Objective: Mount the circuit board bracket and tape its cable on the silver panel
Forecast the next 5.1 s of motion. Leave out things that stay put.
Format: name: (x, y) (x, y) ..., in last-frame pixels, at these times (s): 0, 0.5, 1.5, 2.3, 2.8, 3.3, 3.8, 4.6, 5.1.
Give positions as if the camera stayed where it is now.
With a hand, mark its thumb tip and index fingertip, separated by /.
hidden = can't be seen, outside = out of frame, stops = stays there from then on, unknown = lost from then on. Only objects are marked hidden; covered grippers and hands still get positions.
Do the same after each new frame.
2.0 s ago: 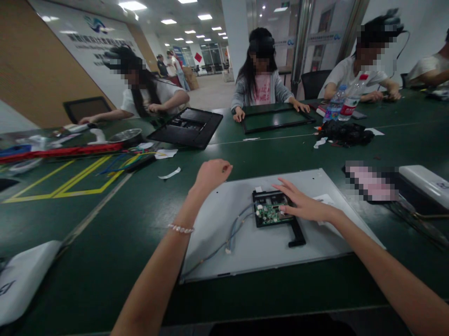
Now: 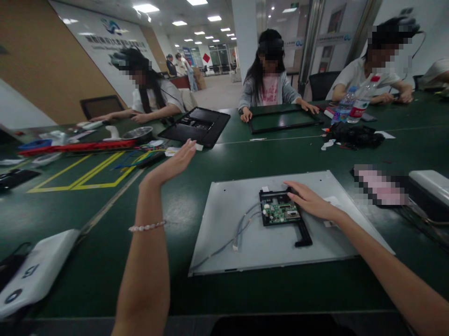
white tape strip: (197, 147) (245, 204) (246, 222) (245, 222) (247, 225) (247, 224) (246, 224) (245, 222) (243, 222)
left hand: (192, 152)/(193, 144) (235, 216)/(244, 198) (245, 259)/(254, 227) (246, 255)/(251, 224) (246, 255)/(252, 227) (247, 253)/(255, 228) (236, 246)/(237, 218) (221, 260)/(209, 231) (219, 261)/(208, 231)
right hand: (290, 196)/(281, 183) (288, 199)/(280, 181) (287, 202)/(279, 186) (288, 202)/(280, 185) (288, 202)/(280, 185) (289, 200)/(281, 183) (308, 185)/(304, 171) (333, 173)/(330, 165) (334, 171)/(331, 164)

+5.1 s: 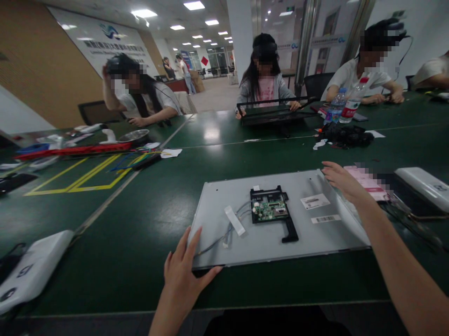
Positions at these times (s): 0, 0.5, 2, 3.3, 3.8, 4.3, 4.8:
silver metal panel: (274, 217) (271, 216) (259, 215) (235, 210) (222, 211) (209, 209) (193, 211)
black bracket with circuit board: (270, 207) (266, 206) (258, 205) (235, 202) (222, 204) (207, 202) (187, 205)
white tape strip: (234, 220) (231, 218) (224, 217) (204, 217) (183, 216) (164, 215) (137, 220)
left hand: (211, 259)/(200, 230) (208, 257)/(196, 233) (308, 254)/(319, 238) (334, 245)/(318, 218) (307, 238)/(301, 220) (283, 238)/(283, 221) (258, 245)/(257, 223)
right hand: (323, 170)/(321, 164) (322, 170)/(320, 164) (317, 172)/(316, 164) (299, 179)/(295, 169) (289, 186)/(286, 174) (285, 193)/(279, 185) (279, 205)/(272, 195)

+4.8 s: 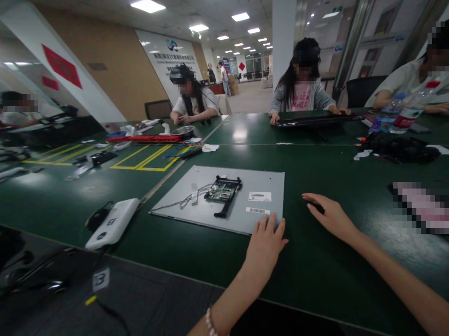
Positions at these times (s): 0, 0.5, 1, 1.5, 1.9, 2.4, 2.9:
silver metal panel: (226, 198) (212, 191) stops
black bracket with circuit board: (223, 191) (209, 186) (212, 184) (206, 173) (206, 175) stops
white tape strip: (194, 193) (184, 187) (181, 185) (181, 185) (181, 185) (179, 183) (174, 175)
left hand: (284, 241)/(284, 220) (263, 224)/(265, 209) (226, 204)/(225, 188) (212, 183)/(211, 175) (212, 184)/(208, 175) (180, 193)/(182, 193) (172, 176)/(172, 177)
right hand: (310, 207)/(303, 196) (305, 212)/(298, 201) (304, 213)/(297, 202) (305, 213)/(297, 202) (305, 214)/(297, 202) (305, 214)/(297, 204) (305, 214)/(296, 207)

